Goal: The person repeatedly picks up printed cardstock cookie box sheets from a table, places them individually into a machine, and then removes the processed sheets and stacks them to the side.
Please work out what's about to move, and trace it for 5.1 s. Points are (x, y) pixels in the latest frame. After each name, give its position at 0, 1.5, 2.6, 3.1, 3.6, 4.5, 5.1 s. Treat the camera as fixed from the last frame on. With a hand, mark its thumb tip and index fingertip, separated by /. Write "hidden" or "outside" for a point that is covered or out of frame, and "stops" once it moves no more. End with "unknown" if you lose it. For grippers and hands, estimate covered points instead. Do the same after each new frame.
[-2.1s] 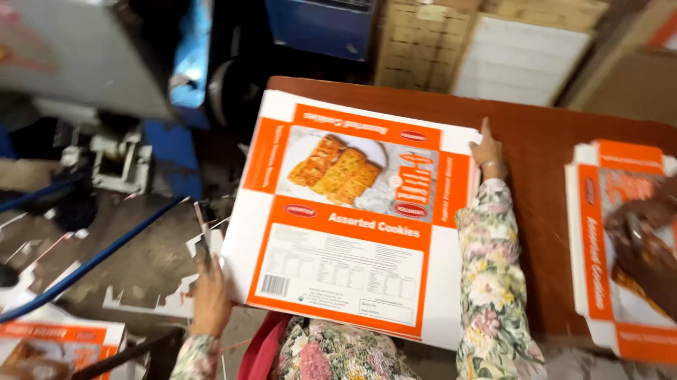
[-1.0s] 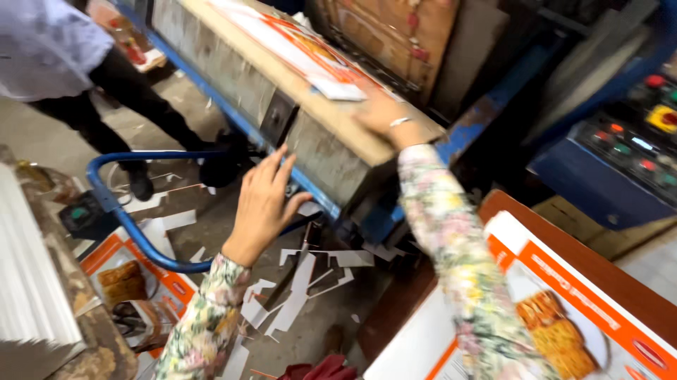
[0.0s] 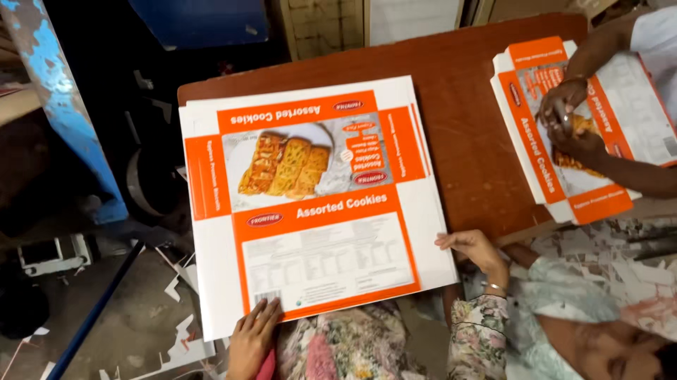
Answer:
orange and white cookie box sheet: (312, 206) (156, 209) hidden hidden hidden hidden hidden
orange and white cookie box sheet: hidden outside (318, 198) (310, 214) (302, 200) (302, 200) hidden
orange and white cookie box sheet: hidden hidden hidden hidden hidden outside (291, 202)
left hand: (275, 327)/(277, 305) outside (270, 328)/(252, 280) (212, 341)/(192, 312) (123, 299)/(94, 278) outside/(13, 354) (232, 339)/(207, 288)
right hand: (449, 242)/(444, 241) outside (448, 210)/(442, 204) (396, 98)/(395, 90) (237, 95)/(232, 89) (247, 179)/(199, 163) (424, 169)/(425, 150)

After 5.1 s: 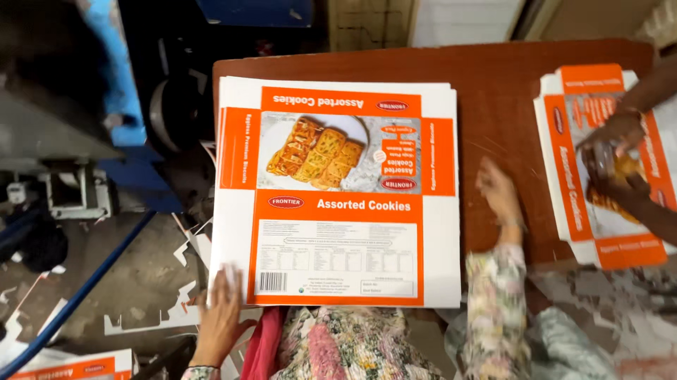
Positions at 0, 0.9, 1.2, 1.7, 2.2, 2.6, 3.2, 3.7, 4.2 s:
orange and white cookie box sheet: (338, 195) (289, 204) (192, 208) (192, 208) hidden hidden hidden hidden hidden
orange and white cookie box sheet: hidden hidden hidden outside (301, 209) (323, 201) (288, 204) (121, 195) (121, 195)
left hand: (254, 324)/(238, 267) (226, 327)/(216, 266) (33, 235)/outside outside (242, 306)/(249, 281) (233, 330)/(208, 274) (221, 320)/(208, 269) outside outside
right hand: (476, 183)/(481, 163) (345, 117)/(350, 88) (56, 50)/(58, 21) (73, 186)/(26, 199) (470, 292)/(459, 280) (455, 145)/(471, 118) (394, 113)/(406, 81) (21, 44)/(22, 23) (65, 169)/(32, 178)

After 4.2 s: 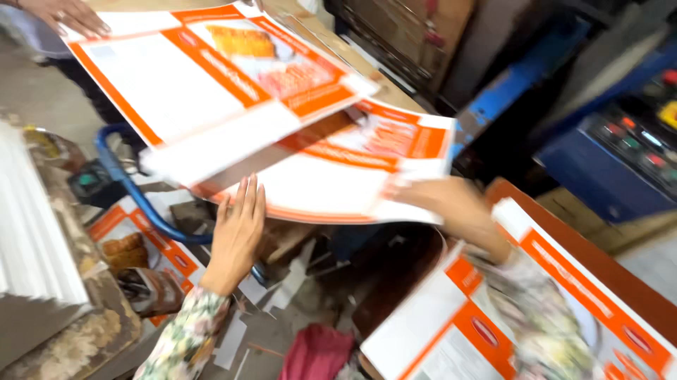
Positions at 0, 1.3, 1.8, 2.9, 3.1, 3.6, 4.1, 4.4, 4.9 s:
orange and white cookie box sheet: (333, 169) outside (551, 330) hidden hidden hidden hidden hidden hidden
orange and white cookie box sheet: (217, 79) hidden hidden (503, 348) (501, 340) (493, 329) (505, 318) stops
left hand: (257, 231)/(258, 187) (377, 355)/(391, 324) (374, 247)/(383, 211) outside outside/(434, 372) (368, 362)/(393, 321) (365, 260)/(365, 218) (303, 166)/(293, 132) (269, 228)/(278, 192)
right hand: (424, 206)/(399, 194) outside (557, 149)/(558, 144) outside outside outside (606, 210)/(598, 204) (406, 66)/(420, 37) (491, 231)/(454, 211)

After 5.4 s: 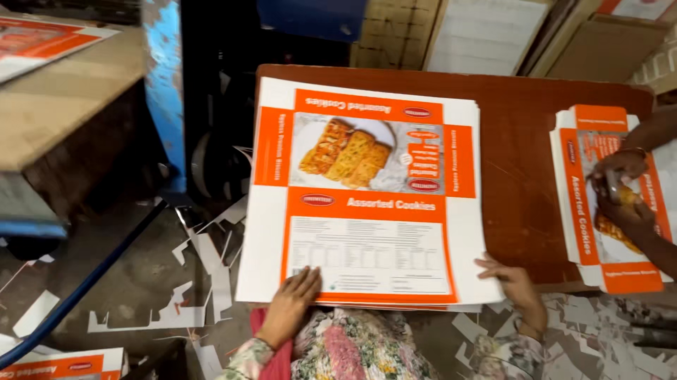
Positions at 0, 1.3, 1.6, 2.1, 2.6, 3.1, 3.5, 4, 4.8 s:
orange and white cookie box sheet: (365, 195) (293, 156) (293, 156) (293, 156) hidden hidden hidden hidden hidden
orange and white cookie box sheet: (42, 44) hidden outside (153, 157) (369, 187) (366, 190) (344, 187) (201, 142) hidden
orange and white cookie box sheet: hidden hidden hidden outside hidden hidden hidden outside (366, 175)
left hand: (308, 296)/(319, 272) (90, 137)/(40, 103) outside (86, 290)/(77, 254) (307, 287)/(317, 254) (251, 298)/(234, 254) (238, 286)/(230, 241) (2, 221)/outside (275, 271)/(284, 252)
right hand: (491, 285)/(473, 272) outside outside (376, 140)/(342, 130) (549, 211)/(544, 197) (559, 163)/(590, 142) (370, 110)/(364, 105) (44, 47)/(25, 15) (520, 251)/(506, 244)

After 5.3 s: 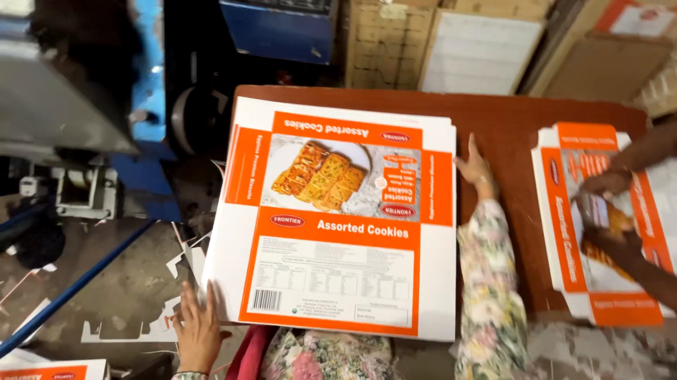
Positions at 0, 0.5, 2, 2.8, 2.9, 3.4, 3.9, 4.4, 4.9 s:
orange and white cookie box sheet: (336, 220) (332, 226) (394, 325) hidden hidden hidden hidden hidden hidden
orange and white cookie box sheet: hidden hidden (309, 213) (319, 216) (313, 220) (260, 198) (260, 198) hidden hidden
orange and white cookie box sheet: hidden hidden (16, 78) hidden hidden hidden outside (294, 217) (317, 215)
left hand: (230, 336)/(210, 280) (214, 322)/(201, 289) (225, 309)/(234, 289) (202, 317)/(191, 283) (200, 319)/(189, 285) (39, 255)/outside outside (195, 321)/(199, 301) (211, 331)/(192, 277)
right hand: (453, 158)/(474, 133) (420, 132)/(433, 107) (459, 293)/(452, 283) (427, 188)/(452, 164) (412, 187)/(437, 157) outside outside (469, 285)/(450, 279) (442, 154)/(462, 123)

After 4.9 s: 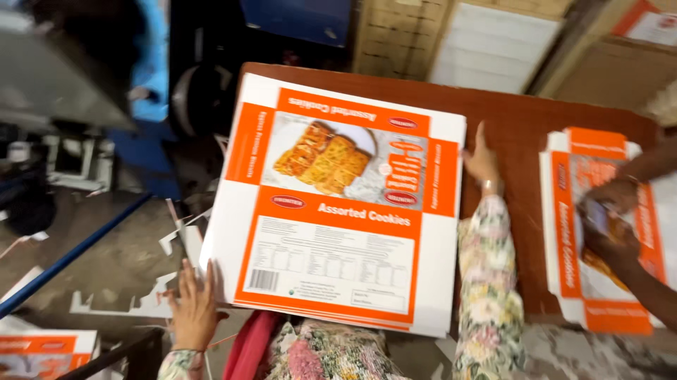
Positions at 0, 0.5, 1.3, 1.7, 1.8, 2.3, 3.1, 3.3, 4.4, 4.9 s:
orange and white cookie box sheet: (338, 206) (324, 208) (147, 150) (147, 150) (147, 150) hidden hidden hidden hidden hidden
orange and white cookie box sheet: hidden hidden outside (74, 171) (192, 179) (336, 207) (308, 188) (271, 184) stops
orange and white cookie box sheet: hidden hidden hidden outside outside hidden hidden hidden (284, 184) (312, 202)
left hand: (223, 314)/(208, 259) (209, 300)/(206, 256) outside outside (37, 301)/(37, 277) (229, 314)/(235, 265) (200, 300)/(196, 248) (119, 228)/(97, 190) (190, 286)/(189, 268) (209, 296)/(227, 274)
right hand: (461, 153)/(485, 123) (428, 122)/(441, 103) outside (214, 143)/(170, 114) (337, 185)/(315, 155) (477, 242)/(472, 230) (427, 77)/(436, 69) outside/(320, 8) (450, 225)/(458, 195) (547, 201)/(597, 187)

